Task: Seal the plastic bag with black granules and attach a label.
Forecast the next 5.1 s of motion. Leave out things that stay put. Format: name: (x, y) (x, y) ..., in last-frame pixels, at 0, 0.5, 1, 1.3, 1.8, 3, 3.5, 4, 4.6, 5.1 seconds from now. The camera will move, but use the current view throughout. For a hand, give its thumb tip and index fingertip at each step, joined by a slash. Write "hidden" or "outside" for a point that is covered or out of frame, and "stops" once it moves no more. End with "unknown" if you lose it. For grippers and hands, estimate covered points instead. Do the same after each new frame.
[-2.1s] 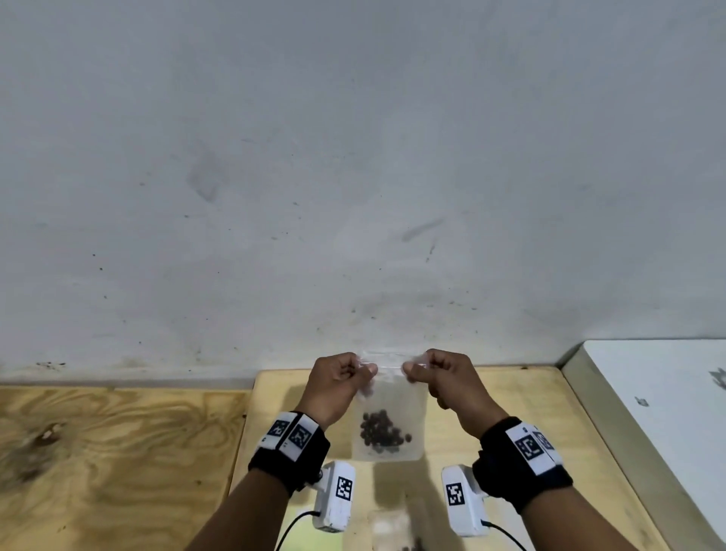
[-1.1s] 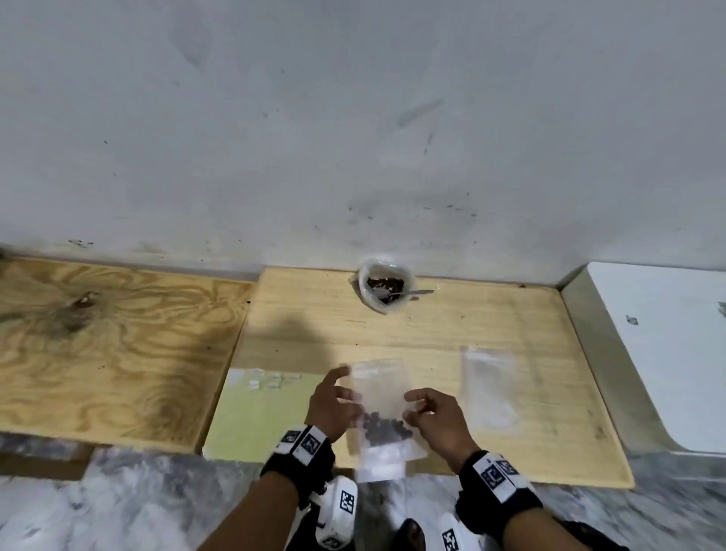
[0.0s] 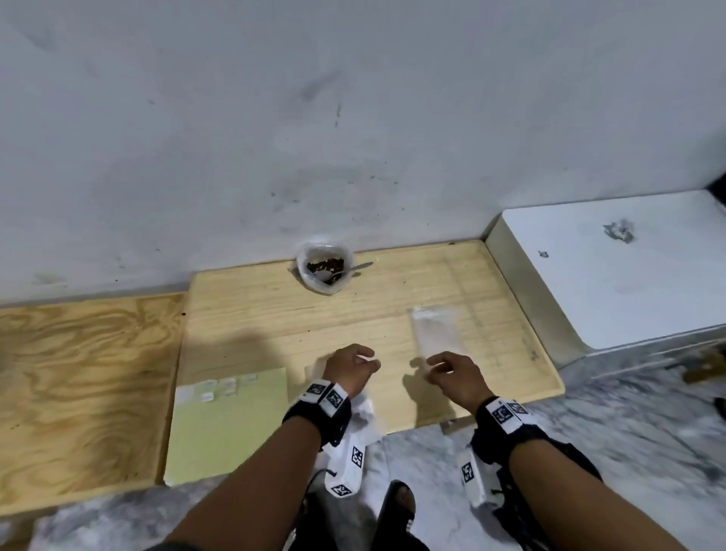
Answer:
clear zip plastic bag: (438, 337) (438, 337) (442, 340) (442, 328) (412, 300) (331, 258) (340, 259) (336, 257) (328, 263) (301, 285)
left hand: (379, 362)/(375, 357) (430, 345)/(426, 348) (438, 343)/(435, 341) (432, 323)/(441, 317) (388, 298)/(398, 300) (320, 257)/(308, 274) (352, 279)/(329, 224) (344, 277)/(332, 226) (333, 283)/(323, 230) (313, 282)/(294, 254)
right hand: (426, 376)/(427, 367) (460, 354)/(475, 343) (460, 349)/(469, 344) (459, 341)/(468, 335) (424, 313)/(425, 312) (349, 248)/(356, 249) (346, 256)/(341, 250) (330, 265)/(345, 262) (339, 267)/(328, 263) (356, 250)/(361, 241)

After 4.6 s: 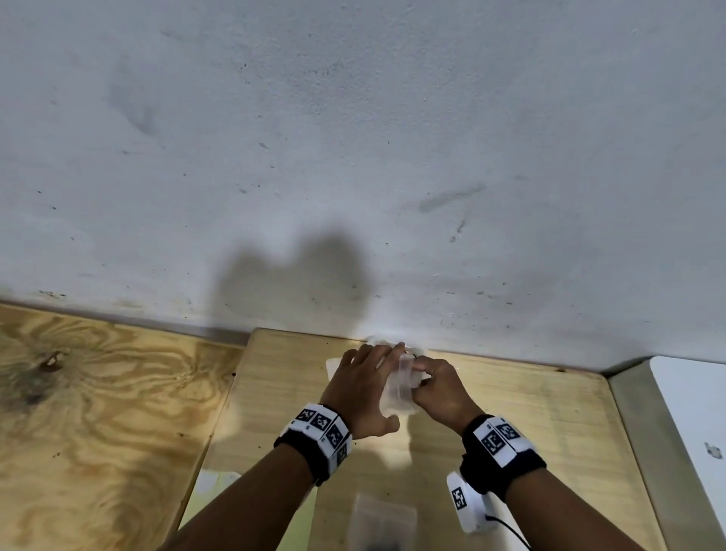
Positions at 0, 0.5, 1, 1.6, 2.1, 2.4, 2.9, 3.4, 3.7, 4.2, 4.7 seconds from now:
clear zip plastic bag: (397, 384) (360, 392) (363, 386) (366, 388) (379, 389) (370, 386) (366, 383) (367, 385) (371, 385) (366, 387) (374, 386)
metal spoon: (417, 380) (417, 380) (428, 367) (432, 371) (416, 382) (421, 378) (442, 378) (435, 387) (431, 382) (441, 374) (427, 383)
left hand: (398, 421)/(402, 345) (375, 398)/(361, 349) (380, 390)/(374, 354) (382, 397)/(371, 356) (385, 412)/(385, 360) (375, 404)/(372, 355) (376, 403)/(366, 351) (378, 404)/(369, 352) (381, 407)/(370, 353) stops
right hand: (410, 392)/(398, 383) (436, 368)/(444, 358) (430, 369)/(440, 377) (440, 380)/(451, 393) (403, 382)/(422, 394) (425, 384)/(446, 392) (458, 385)/(470, 396) (445, 394)/(469, 414) (435, 388)/(453, 402) (455, 379)/(466, 391) (433, 385)/(450, 390)

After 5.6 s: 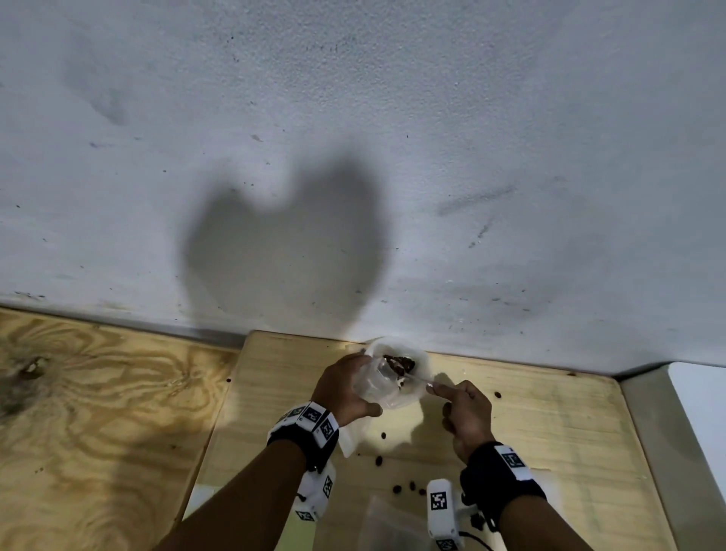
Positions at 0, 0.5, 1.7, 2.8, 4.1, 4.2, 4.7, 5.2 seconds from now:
clear zip plastic bag: (370, 391) (370, 393) (380, 391) (366, 393) (363, 417) (365, 422) (375, 438) (425, 514)
metal spoon: (422, 382) (441, 375) (421, 399) (431, 366) hidden hidden hidden hidden
left hand: (382, 409)/(368, 353) (381, 409)/(366, 351) (389, 417)/(377, 362) (382, 405)/(368, 363) (387, 429)/(383, 368) (390, 434)/(389, 370) (367, 355)/(366, 365) (412, 409)/(398, 425)
right hand: (436, 391)/(461, 400) (460, 381)/(479, 392) (410, 398)/(424, 410) (446, 369)/(469, 378) (391, 374)/(391, 400) (387, 391)/(396, 410) (432, 381)/(439, 358) (463, 433)/(488, 457)

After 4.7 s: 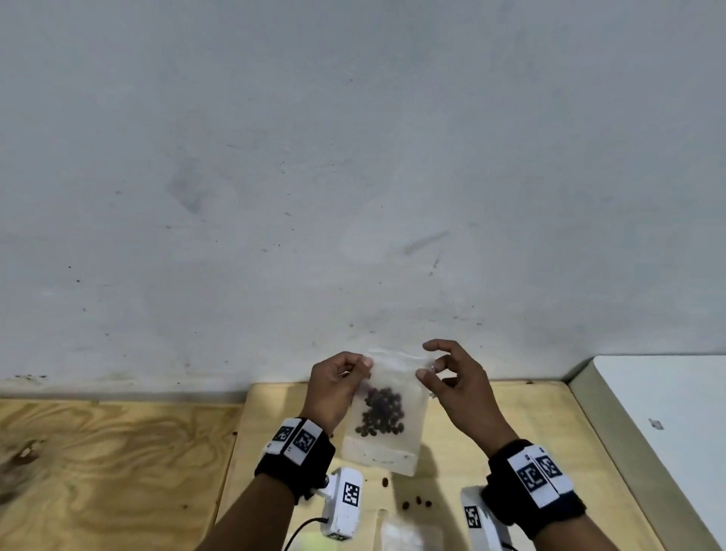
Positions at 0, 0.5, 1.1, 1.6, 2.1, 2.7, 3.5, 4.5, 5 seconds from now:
clear zip plastic bag: (387, 411) (420, 437) (441, 472) (429, 530) outside (406, 545) stops
clear zip plastic bag: (517, 513) (517, 513) (517, 513) (517, 513) (517, 513) (517, 513) (520, 516) (431, 426) (382, 418)
left hand: (370, 361)/(369, 371) (410, 389)/(402, 401) (425, 419)/(430, 442) (410, 548)/(404, 495) outside (487, 544)/(472, 532) (514, 509)/(505, 507) (440, 431)/(429, 435) (374, 416)/(370, 433)
right hand: (420, 370)/(422, 351) (448, 397)/(468, 410) (484, 431)/(493, 432) outside/(458, 536) outside (524, 550)/(531, 534) (545, 521)/(555, 512) (444, 462)/(439, 445) (391, 434)/(391, 432)

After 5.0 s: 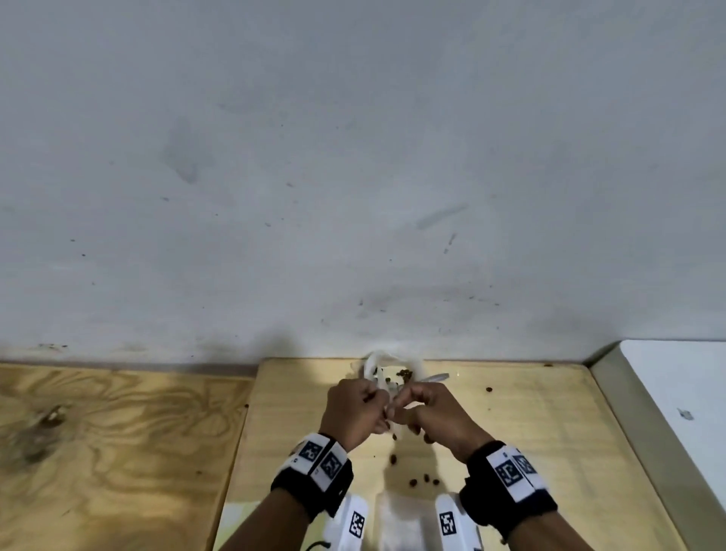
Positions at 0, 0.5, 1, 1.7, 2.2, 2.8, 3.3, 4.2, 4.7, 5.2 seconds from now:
clear zip plastic bag: (389, 400) (399, 388) (410, 380) (402, 375) (364, 390) (372, 373) (379, 378) stops
metal spoon: (431, 379) (431, 379) (431, 379) (431, 379) (431, 379) (411, 373) (423, 374) (431, 373) (430, 374) (426, 384)
left hand: (381, 398)/(377, 415) (403, 384)/(390, 406) (411, 421)/(413, 350) (406, 412)/(401, 338) (382, 416)/(361, 374) (394, 391)/(376, 372) (400, 405)/(377, 369) stops
right hand: (398, 417)/(398, 415) (411, 400)/(395, 395) (399, 393)/(402, 386) (414, 387)/(408, 388) (437, 379)/(447, 366) (421, 373)/(428, 374) (423, 381)/(427, 380) (433, 371)/(446, 378) (439, 374)/(448, 376) (439, 383)/(449, 386)

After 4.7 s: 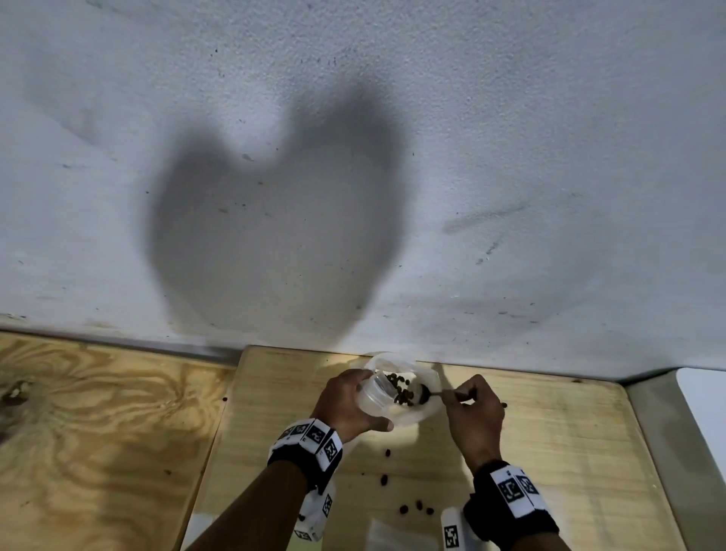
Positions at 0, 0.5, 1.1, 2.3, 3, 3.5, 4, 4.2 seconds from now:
clear zip plastic bag: (373, 398) (375, 402) (365, 396) (357, 393) (369, 395) (367, 396) stops
metal spoon: (438, 394) (432, 400) (421, 383) (439, 379) (437, 399) (428, 378) (441, 391) (447, 392)
left hand: (394, 428)/(372, 371) (395, 434)/(374, 375) (390, 422)/(374, 386) (381, 412)/(365, 380) (392, 422)/(374, 380) (386, 424)/(372, 392) (382, 421)/(368, 389) (385, 425)/(369, 386)
right hand: (448, 394)/(460, 402) (447, 400)/(459, 407) (431, 392)/(442, 399) (447, 378)/(467, 389) (453, 401)/(462, 409) (439, 385)/(446, 394) (461, 402)/(475, 409) (468, 396)/(482, 404)

